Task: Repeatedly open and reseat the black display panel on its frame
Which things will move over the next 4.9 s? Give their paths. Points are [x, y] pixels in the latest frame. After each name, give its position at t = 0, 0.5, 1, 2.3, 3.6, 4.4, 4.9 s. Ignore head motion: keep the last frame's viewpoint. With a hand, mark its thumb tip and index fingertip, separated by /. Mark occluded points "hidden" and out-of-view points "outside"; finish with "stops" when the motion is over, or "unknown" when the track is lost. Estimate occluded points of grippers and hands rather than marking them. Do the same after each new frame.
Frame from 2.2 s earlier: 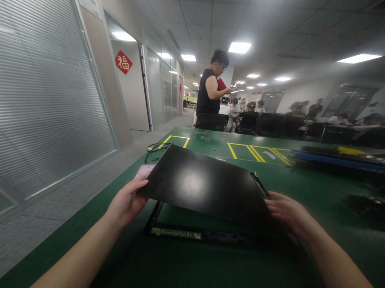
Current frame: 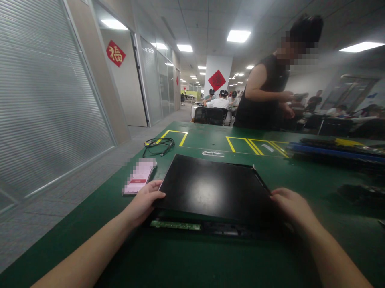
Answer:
left hand: [168, 196]/[167, 182] [169, 196]/[166, 183] [170, 188]/[164, 183] [168, 194]/[166, 195] [166, 197]/[164, 195] [162, 218]/[172, 206] [162, 217]/[173, 208]

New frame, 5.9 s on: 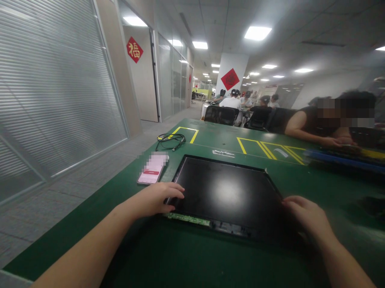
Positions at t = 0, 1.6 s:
left hand: [170, 208]/[184, 202] [176, 182]/[179, 173]

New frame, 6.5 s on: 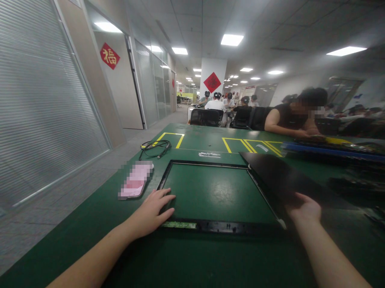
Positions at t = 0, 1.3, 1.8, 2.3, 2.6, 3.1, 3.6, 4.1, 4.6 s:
black display panel: hidden hidden [233, 183] [204, 178] [202, 181] [209, 184] [211, 186] [212, 189] [212, 190]
left hand: [173, 208]/[177, 197] [165, 183]/[168, 179] [159, 184]/[165, 174] [147, 176]/[149, 167] [151, 179]/[153, 171] [160, 186]/[161, 177] [163, 189]/[163, 176] [163, 193]/[166, 182] [167, 196]/[167, 185]

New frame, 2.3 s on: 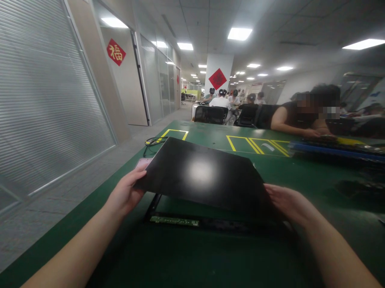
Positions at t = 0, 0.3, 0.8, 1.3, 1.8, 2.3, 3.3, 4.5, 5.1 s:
black display panel: [208, 175] [205, 178] [212, 181] [215, 184] [215, 187] [215, 188] stops
left hand: [150, 171]/[153, 162] [154, 174]/[156, 166] [163, 182]/[164, 173] [166, 184]/[167, 172] [166, 189]/[169, 178] [170, 192]/[170, 180] [171, 191]/[171, 179] [167, 194]/[168, 187] [167, 194]/[169, 187]
right hand: [268, 190]/[261, 184] [270, 188]/[266, 183] [274, 188]/[274, 189] [273, 189]/[273, 190] [271, 191]/[271, 194] stops

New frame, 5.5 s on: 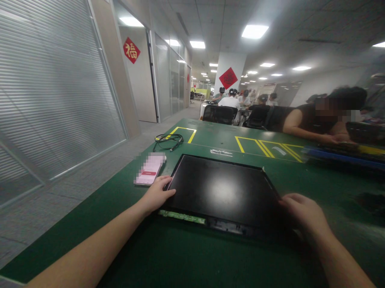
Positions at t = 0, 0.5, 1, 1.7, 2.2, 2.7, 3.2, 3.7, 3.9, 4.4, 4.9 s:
left hand: [176, 190]/[176, 181] [177, 191]/[175, 183] [176, 191]/[176, 182] [176, 200]/[178, 183] [170, 208]/[180, 198] [174, 193]/[178, 182] [165, 189]/[176, 182] [173, 184]/[176, 172] [172, 182]/[174, 171] [182, 191]/[182, 176] [180, 189]/[180, 175]
right hand: [281, 199]/[280, 202] [282, 198]/[281, 202] [283, 197]/[281, 201] [283, 198]/[281, 202] [269, 200]/[262, 196] [277, 197]/[271, 195] [278, 199]/[275, 197] stops

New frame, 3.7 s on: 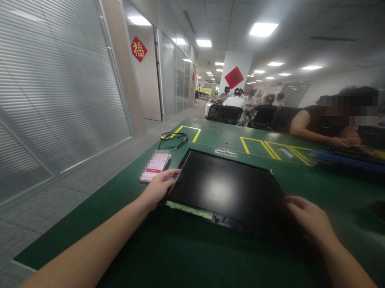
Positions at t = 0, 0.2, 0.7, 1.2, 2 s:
left hand: [178, 182]/[181, 171] [177, 181]/[179, 170] [187, 189]/[186, 175] [185, 188]/[185, 173] [184, 176]/[187, 167]

